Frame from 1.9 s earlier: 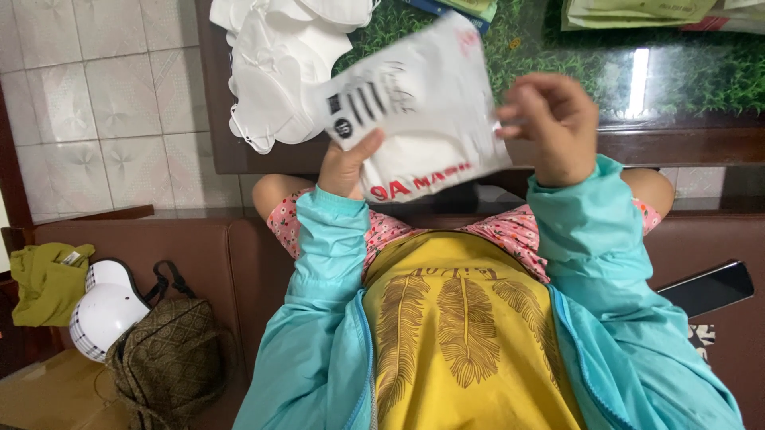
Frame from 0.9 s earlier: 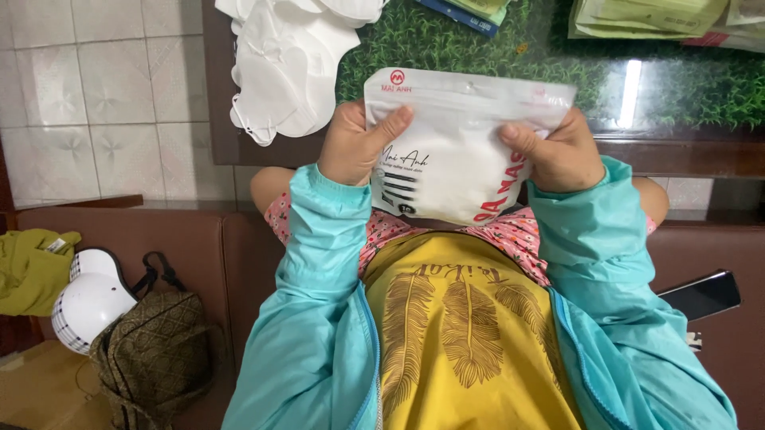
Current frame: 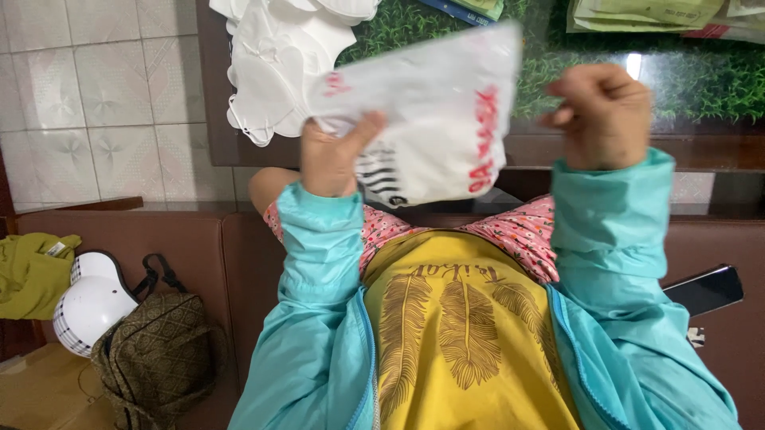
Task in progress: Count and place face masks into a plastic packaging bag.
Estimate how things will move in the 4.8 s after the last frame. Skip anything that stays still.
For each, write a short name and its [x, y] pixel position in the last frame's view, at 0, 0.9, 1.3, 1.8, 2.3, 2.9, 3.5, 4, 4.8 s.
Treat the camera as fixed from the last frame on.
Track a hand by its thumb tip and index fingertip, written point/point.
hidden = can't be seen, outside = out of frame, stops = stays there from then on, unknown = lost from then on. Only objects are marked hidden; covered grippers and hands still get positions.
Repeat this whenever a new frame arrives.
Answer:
white plastic mask bag with red print: [424, 119] [410, 90] [446, 120] [439, 124] [524, 167] [702, 128] [706, 101] [691, 114] [691, 114]
left hand: [383, 117]/[371, 103] [351, 91]/[336, 76] [416, 121]/[402, 94] [402, 123]/[393, 102] [517, 201]/[524, 204] [478, 184]/[487, 175] [464, 195]/[463, 178] [428, 188]/[425, 166] [295, 111]/[265, 76]
right hand: [556, 83]/[568, 85] [524, 106]/[527, 107] [491, 126]/[501, 61] [515, 96]/[535, 56] [642, 120]/[554, 102] [720, 171]/[733, 135] [757, 110]/outside unknown

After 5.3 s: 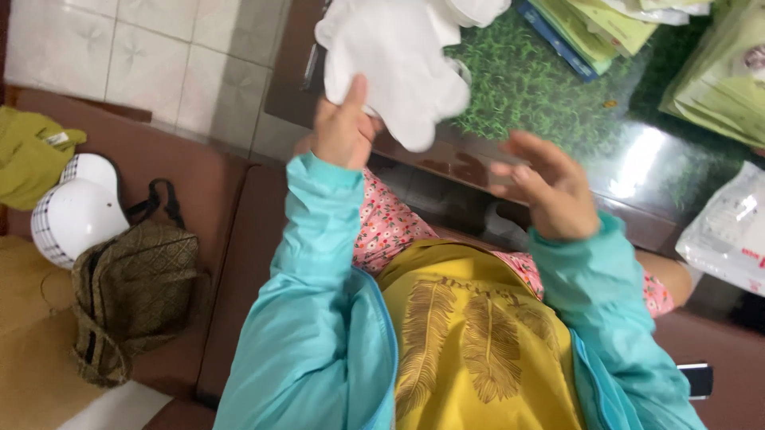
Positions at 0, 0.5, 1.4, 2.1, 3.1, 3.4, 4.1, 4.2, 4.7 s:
stack of white face masks: [397, 74] [491, 165] [520, 153] [528, 156] [577, 160] [584, 163] [574, 192] [543, 194] [569, 194]
white folded face mask: hidden hidden hidden hidden [498, 131] [500, 132] [485, 127] [490, 125] [471, 133]
left hand: [361, 79]/[364, 60] [470, 161]/[473, 151] [502, 196]/[516, 167] [521, 205]/[527, 168] [471, 157]/[477, 132] [470, 157]/[472, 128] [457, 145]/[460, 122] [458, 140]/[465, 119] [440, 131]/[445, 116]
right hand: [516, 171]/[516, 137] [515, 153]/[529, 133] [518, 180]/[540, 133] [528, 180]/[550, 140] [612, 159]/[614, 135] [634, 164]/[633, 145] [638, 232]/[626, 160] [590, 236]/[586, 164] [616, 189]/[610, 185]

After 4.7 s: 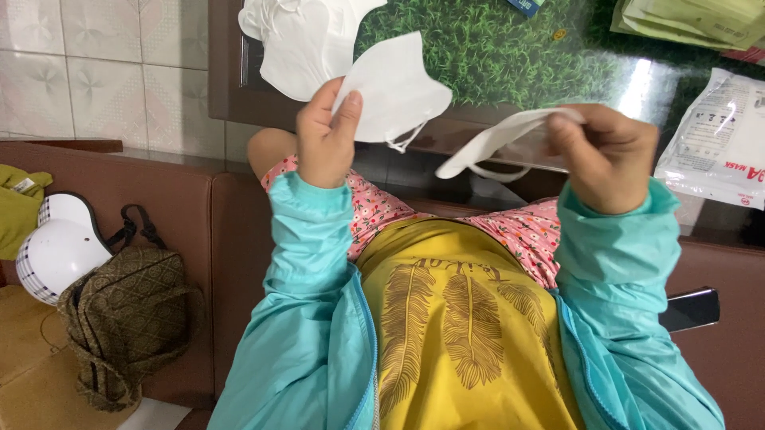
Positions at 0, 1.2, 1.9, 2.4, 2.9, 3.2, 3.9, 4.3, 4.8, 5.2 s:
stack of white face masks: [508, 135] [441, 152] [449, 143] [419, 141] [422, 150] [411, 164] [423, 166] [468, 93] [437, 140] [441, 147]
white folded face mask: hidden hidden [293, 57] [308, 55] [313, 56] [324, 95] [399, 115] [371, 132] [401, 113] hidden
left hand: [356, 94]/[363, 78] [420, 90]/[454, 101] [435, 133]/[431, 149] [332, 89]/[321, 71] [308, 85]/[310, 81] [320, 92]/[321, 78] [372, 124]/[385, 123] [372, 123]/[356, 94] [422, 122]/[402, 72] [415, 120]/[421, 107]
right hand: [553, 119]/[548, 117] [494, 117]/[492, 123] [471, 115]/[477, 112] [444, 123]/[451, 118] [447, 133]/[451, 129] [436, 149]/[438, 143] [445, 141]/[447, 132] [484, 98]/[486, 89] [448, 127]/[450, 118] [467, 122]/[467, 116]

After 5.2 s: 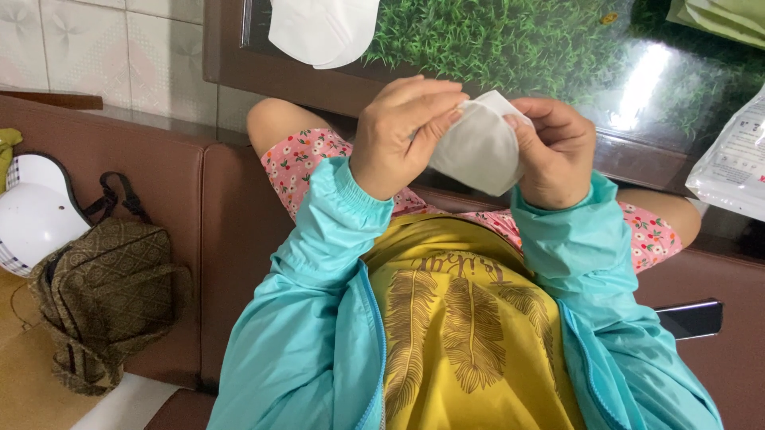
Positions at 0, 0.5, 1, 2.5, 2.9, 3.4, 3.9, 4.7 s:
stack of white face masks: [478, 146] [476, 158] [452, 151] [447, 136] [462, 155] [484, 128] [501, 115] [491, 170]
white folded face mask: [323, 29] [323, 29] [323, 29] [408, 120] hidden hidden hidden hidden
white folded face mask: hidden hidden hidden [343, 43] [343, 43] [337, 15] [396, 93] hidden
left hand: [456, 113]/[464, 98] [467, 120]/[465, 121] [387, 69]/[391, 56] [471, 129]/[451, 74] [439, 100]/[437, 70] [354, 40]/[375, 18] [386, 89]/[386, 90] [496, 137]/[490, 96]
right hand: [510, 118]/[509, 110] [507, 119]/[495, 116] [475, 134]/[480, 125] [474, 126]/[462, 123] [478, 138]/[480, 116] [521, 115]/[525, 97] [533, 112]/[538, 90] [524, 134]/[500, 123]

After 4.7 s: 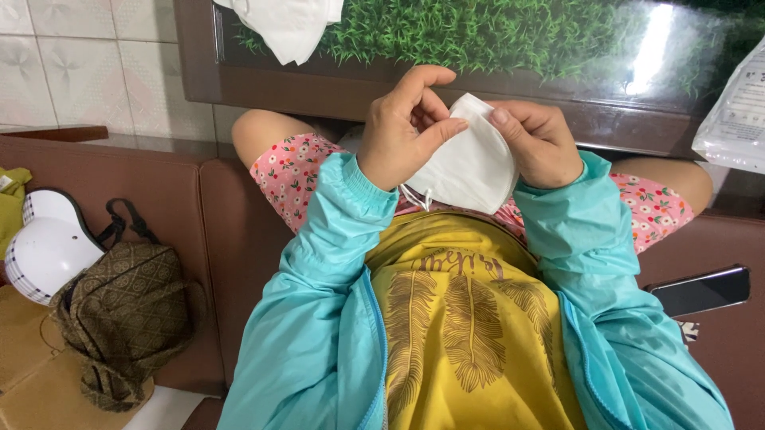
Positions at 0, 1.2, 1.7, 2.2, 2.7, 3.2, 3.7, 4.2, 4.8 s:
stack of white face masks: [466, 158] [442, 156] [434, 158] [463, 156] [454, 148] [458, 115] [501, 85] [472, 104] [489, 92]
white folded face mask: hidden hidden hidden hidden outside [300, 32] [360, 89] [372, 87] [359, 115]
left hand: [465, 123]/[452, 81] [257, 48]/outside outside outside [311, 26]/outside [270, 46]/[273, 38] [338, 67]/[321, 38] [399, 107]/[410, 79] [343, 77]/[331, 93]
right hand: [495, 116]/[472, 107] [466, 123]/[467, 111] [458, 122]/[456, 112] [491, 121]/[491, 111] [482, 115]/[482, 101] [487, 94]/[493, 78] [537, 77]/[543, 52] [501, 90]/[506, 69] [523, 86]/[527, 65]

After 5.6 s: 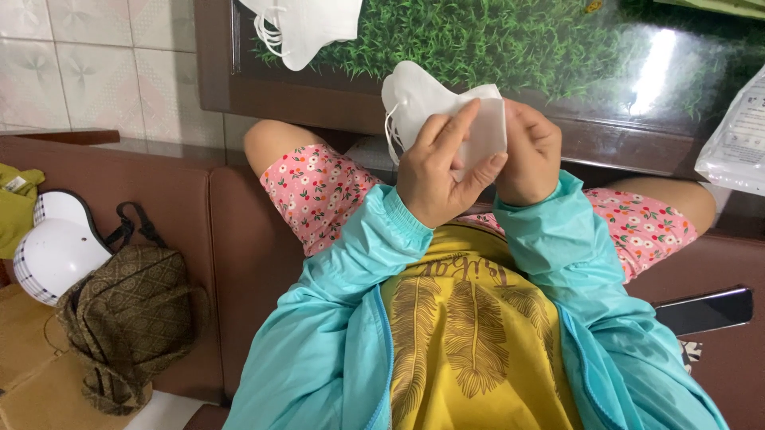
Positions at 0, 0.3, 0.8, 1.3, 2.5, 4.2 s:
stack of white face masks: [448, 122] [452, 120] [496, 114] [498, 119] [471, 120] [484, 115]
white folded face mask: [318, 26] [318, 26] [336, 8] hidden [470, 123] hidden
left hand: [498, 158]/[474, 104] [479, 137]/[483, 106] [323, 10]/outside unknown
right hand: [510, 112]/[495, 110] [493, 111]/[495, 110] [534, 100]/[531, 95] [534, 106]/[535, 99] [504, 101]/[506, 112] [526, 101]/[521, 96]

